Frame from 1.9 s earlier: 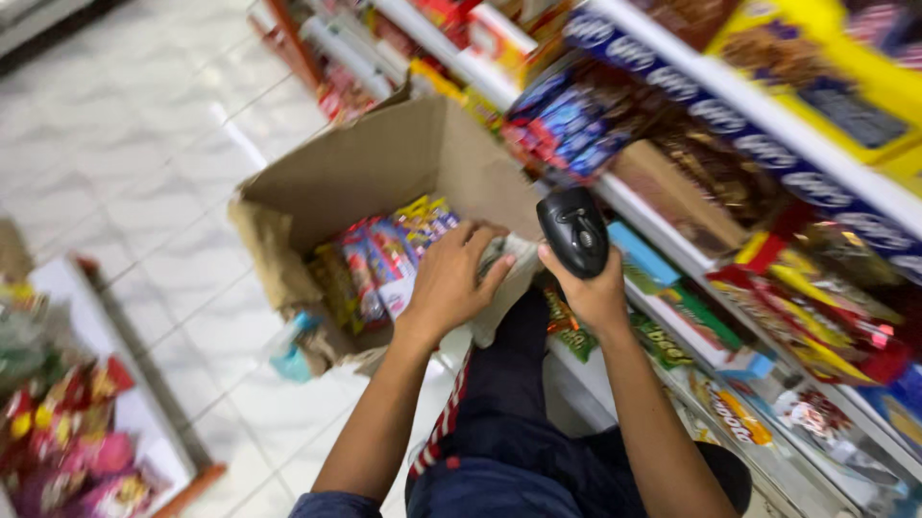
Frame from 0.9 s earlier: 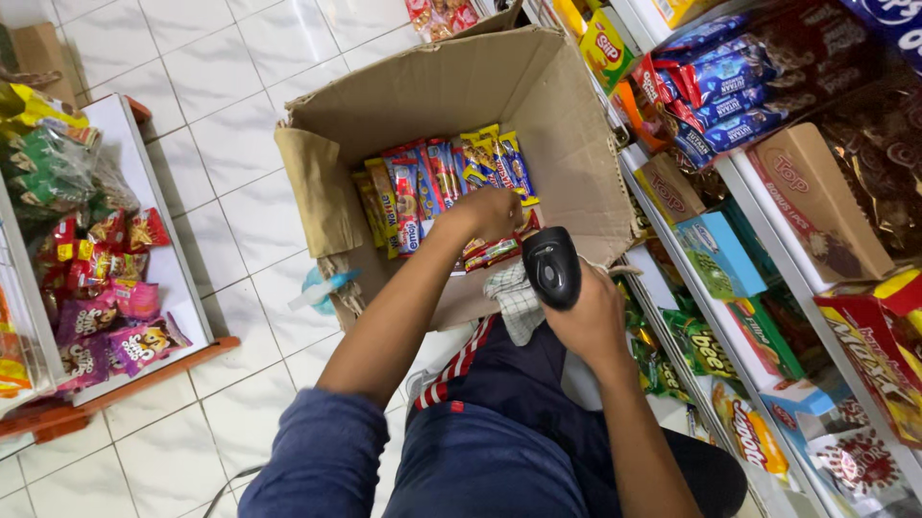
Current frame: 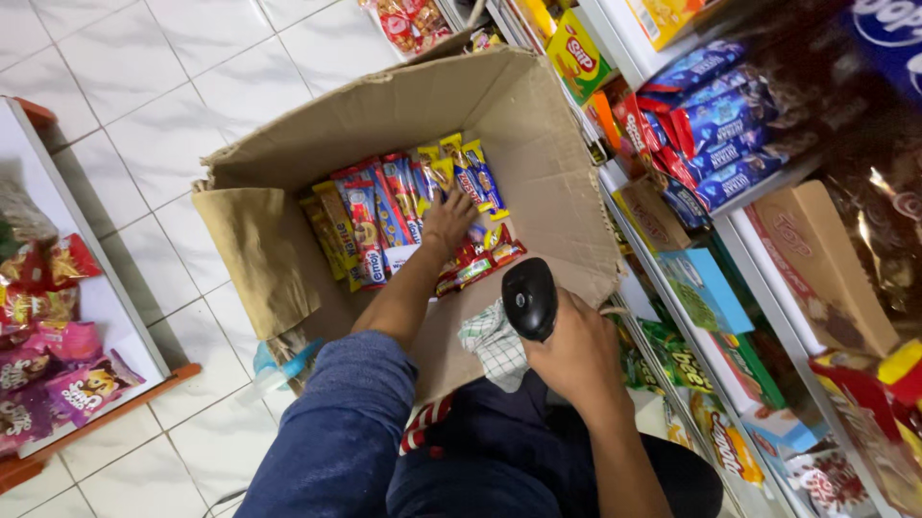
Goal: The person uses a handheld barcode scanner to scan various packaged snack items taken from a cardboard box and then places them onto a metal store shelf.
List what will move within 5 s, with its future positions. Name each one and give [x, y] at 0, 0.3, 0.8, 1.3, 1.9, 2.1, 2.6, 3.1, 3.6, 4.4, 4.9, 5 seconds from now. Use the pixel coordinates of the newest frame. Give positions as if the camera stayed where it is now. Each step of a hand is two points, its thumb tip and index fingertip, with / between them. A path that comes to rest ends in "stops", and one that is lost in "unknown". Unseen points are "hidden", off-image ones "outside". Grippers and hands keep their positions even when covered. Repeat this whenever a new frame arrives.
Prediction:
black handheld barcode scanner: [529, 298] [529, 294] [534, 286] [579, 282] [633, 330] [670, 370] [699, 458] [622, 439] [647, 443] [639, 421] [674, 432] [674, 429]
bunch of blue and yellow snack bars: [449, 176] [442, 178] [463, 209] [478, 144] [396, 338] [447, 412] [571, 491] [607, 479] [605, 492] [599, 486] outside outside
left hand: [461, 227]/[474, 206] [458, 221]/[466, 203] [474, 228]/[484, 211] [474, 166]/[471, 138] [441, 257]/[435, 201] [479, 315]/[481, 262] [531, 333]/[551, 322] [567, 366]/[573, 335] [573, 379]/[571, 342] [567, 374]/[563, 342] [586, 394]/[581, 365] [588, 397]/[582, 368]
right hand: [524, 323]/[542, 295] [523, 319]/[539, 292] [518, 305]/[537, 288] [544, 300]/[549, 286] [582, 328]/[614, 287] [610, 360]/[656, 319] [642, 437]/[697, 409] [572, 417]/[604, 410] [593, 423]/[621, 405] [591, 416]/[609, 401] [610, 423]/[651, 401] [609, 420]/[648, 400]

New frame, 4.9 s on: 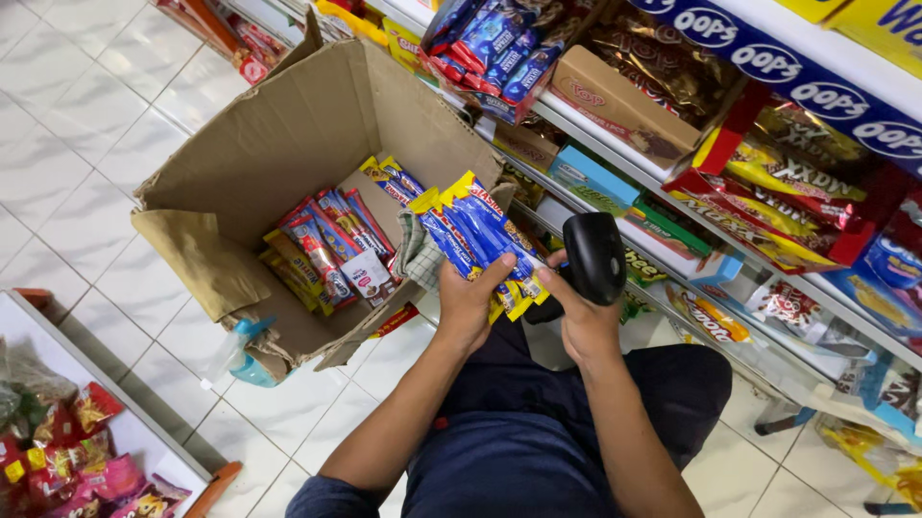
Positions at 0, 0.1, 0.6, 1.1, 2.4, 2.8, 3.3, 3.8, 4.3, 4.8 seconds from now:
black handheld barcode scanner: [594, 259] [596, 259] [601, 258] [613, 265] [573, 274] [592, 270] [575, 281] [596, 260] [606, 258] [608, 258]
bunch of blue and yellow snack bars: [478, 242] [483, 245] [497, 254] [504, 259] [464, 246] [459, 250] [464, 245] [472, 248] [469, 244] [478, 245]
left hand: [510, 258]/[501, 242] [512, 260]/[503, 244] [523, 266]/[516, 253] [518, 261]/[522, 252] [497, 253]/[491, 234] [479, 249]/[470, 223] [483, 239]/[482, 226] [482, 242]/[474, 212] [477, 239]/[466, 215] [481, 241]/[485, 214]
right hand: [542, 276]/[567, 245] [544, 277]/[568, 248] [552, 278]/[570, 249] [565, 284]/[576, 262] [525, 294]/[545, 259] [537, 284]/[565, 249] [539, 286]/[568, 256] [549, 277]/[564, 253] [558, 273]/[581, 241] [562, 272]/[581, 247]

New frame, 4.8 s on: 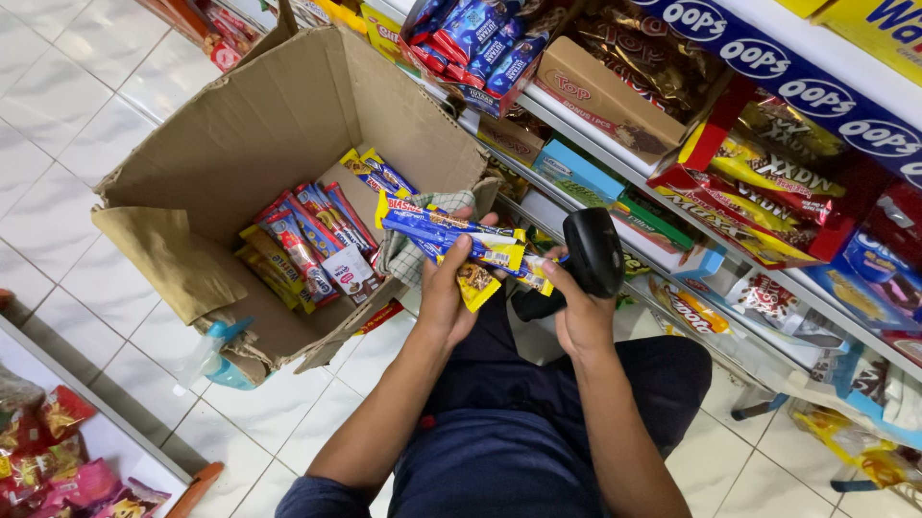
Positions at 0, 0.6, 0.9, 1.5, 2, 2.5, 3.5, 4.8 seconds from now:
black handheld barcode scanner: [592, 253] [592, 253] [592, 251] [578, 299] [588, 305] [583, 285] [606, 284] [567, 291]
bunch of blue and yellow snack bars: [461, 240] [461, 234] [465, 231] [454, 231] [459, 233] [512, 256] [537, 265] [502, 242]
left hand: [464, 237]/[468, 209] [485, 242]/[473, 211] [490, 244]/[481, 216] [472, 238]/[463, 207] [484, 245]/[473, 215] [527, 273]/[525, 247] [512, 256]/[525, 256] [529, 257]/[510, 237]
right hand: [547, 268]/[566, 242] [548, 266]/[564, 247] [548, 266]/[572, 237] [546, 322]/[554, 293] [551, 324]/[561, 297] [546, 305]/[569, 274] [556, 307]/[580, 262] [518, 315]/[546, 282]

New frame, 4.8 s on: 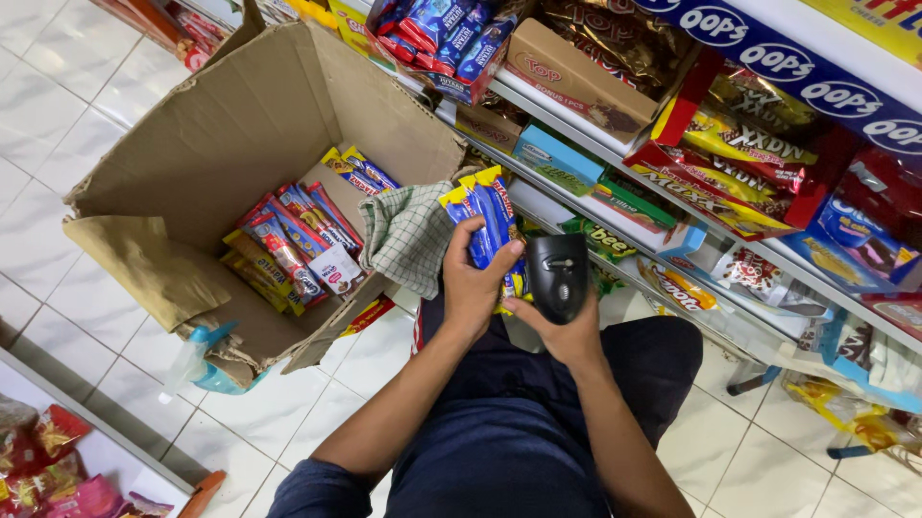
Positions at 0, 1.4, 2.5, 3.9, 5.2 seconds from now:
black handheld barcode scanner: [558, 276] [610, 267] [565, 310] [874, 279] outside
bunch of blue and yellow snack bars: [490, 230] [534, 257] [518, 240] [662, 180] hidden
left hand: [518, 245]/[498, 226] [526, 281]/[526, 263] [522, 265]/[517, 243] [563, 210]/[518, 77] [687, 90]/outside
right hand: [510, 303]/[536, 269] [562, 294]/[578, 263] [533, 336]/[545, 324] [765, 244]/[823, 233] [779, 109]/[833, 17]

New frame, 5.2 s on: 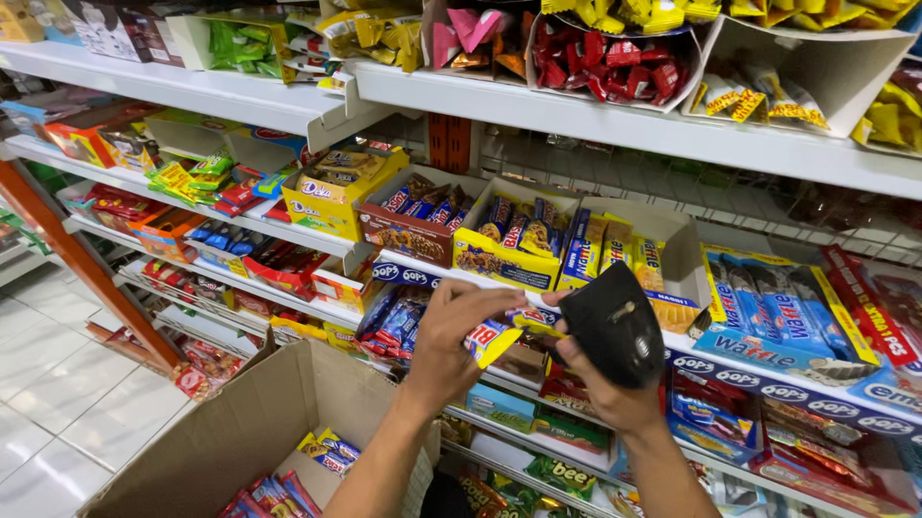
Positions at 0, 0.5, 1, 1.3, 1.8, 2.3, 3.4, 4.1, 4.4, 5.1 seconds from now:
black handheld barcode scanner: [614, 325] [642, 333] [627, 323] [599, 303] [564, 270] [550, 318] [415, 454] [422, 451] [433, 441] [475, 450]
bunch of blue and yellow snack bars: [507, 327] [536, 259] [537, 251] [530, 235] [524, 214] [524, 214] hidden hidden hidden hidden
white and green checkered cloth: [421, 482] [421, 482] [421, 482] [421, 482] [421, 482] [421, 482] [421, 482] [421, 482] [395, 472] [425, 470]
white and brown wafer packet: [328, 515] [328, 515] [328, 515] [328, 515] [328, 515] [328, 515] [328, 515] outside [347, 418] [380, 466]
left hand: [518, 337]/[521, 297] [529, 267]/[522, 224] [513, 274]/[509, 219] [489, 248]/[486, 228] [501, 248]/[510, 228] [480, 325]/[472, 289] [366, 448]/[360, 449] [346, 512]/[345, 504] [352, 433]/[344, 437] [415, 471]/[404, 477]
right hand: [559, 338]/[562, 305] [584, 321]/[598, 294] [575, 320]/[586, 289] [552, 307]/[567, 291] [530, 289]/[536, 264] [507, 325]/[513, 304] [427, 463]/[422, 450] [425, 470]/[420, 443] [431, 458]/[429, 436] [445, 482]/[460, 455]

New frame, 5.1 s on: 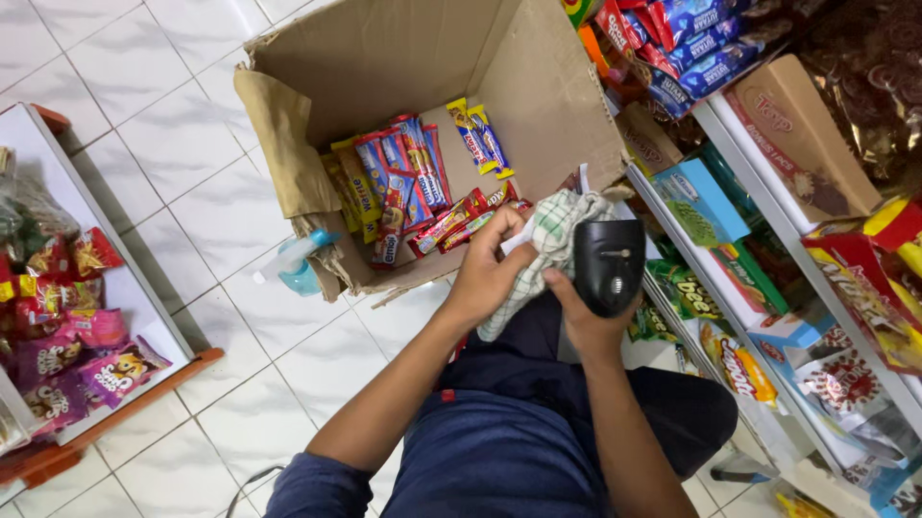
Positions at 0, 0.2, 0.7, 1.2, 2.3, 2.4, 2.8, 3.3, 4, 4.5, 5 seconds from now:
black handheld barcode scanner: [608, 265] [640, 262] [673, 292] [647, 330] [748, 411] [752, 417] [740, 422] [721, 421] [745, 427] [734, 422] [690, 427]
white and green checkered cloth: [543, 252] [574, 250] [614, 268] [592, 303] [726, 380] [745, 380] [744, 400] [713, 442] [762, 466] stops
white and brown wafer packet: [519, 237] [538, 256] [569, 263] hidden [611, 341] [613, 333] [673, 357] [695, 369] [717, 359] [736, 357] [744, 347]
left hand: [534, 248]/[519, 247] [544, 267]/[526, 265] [543, 279]/[535, 254] [566, 302]/[583, 295] [595, 342]/[608, 326] [596, 332]/[605, 318] [639, 358]/[651, 345] [633, 356]/[678, 368] [670, 378]/[693, 360] [671, 393]/[713, 358] [678, 385]/[723, 353]
right hand: [553, 273]/[585, 256] [589, 261]/[643, 252] [620, 280]/[661, 270] [593, 314]/[620, 302] [705, 377]/[746, 381] [708, 382]/[753, 388] [697, 391]/[741, 396] [677, 400]/[719, 393] [707, 410]/[733, 394] [692, 408]/[728, 398] [657, 431]/[682, 414]

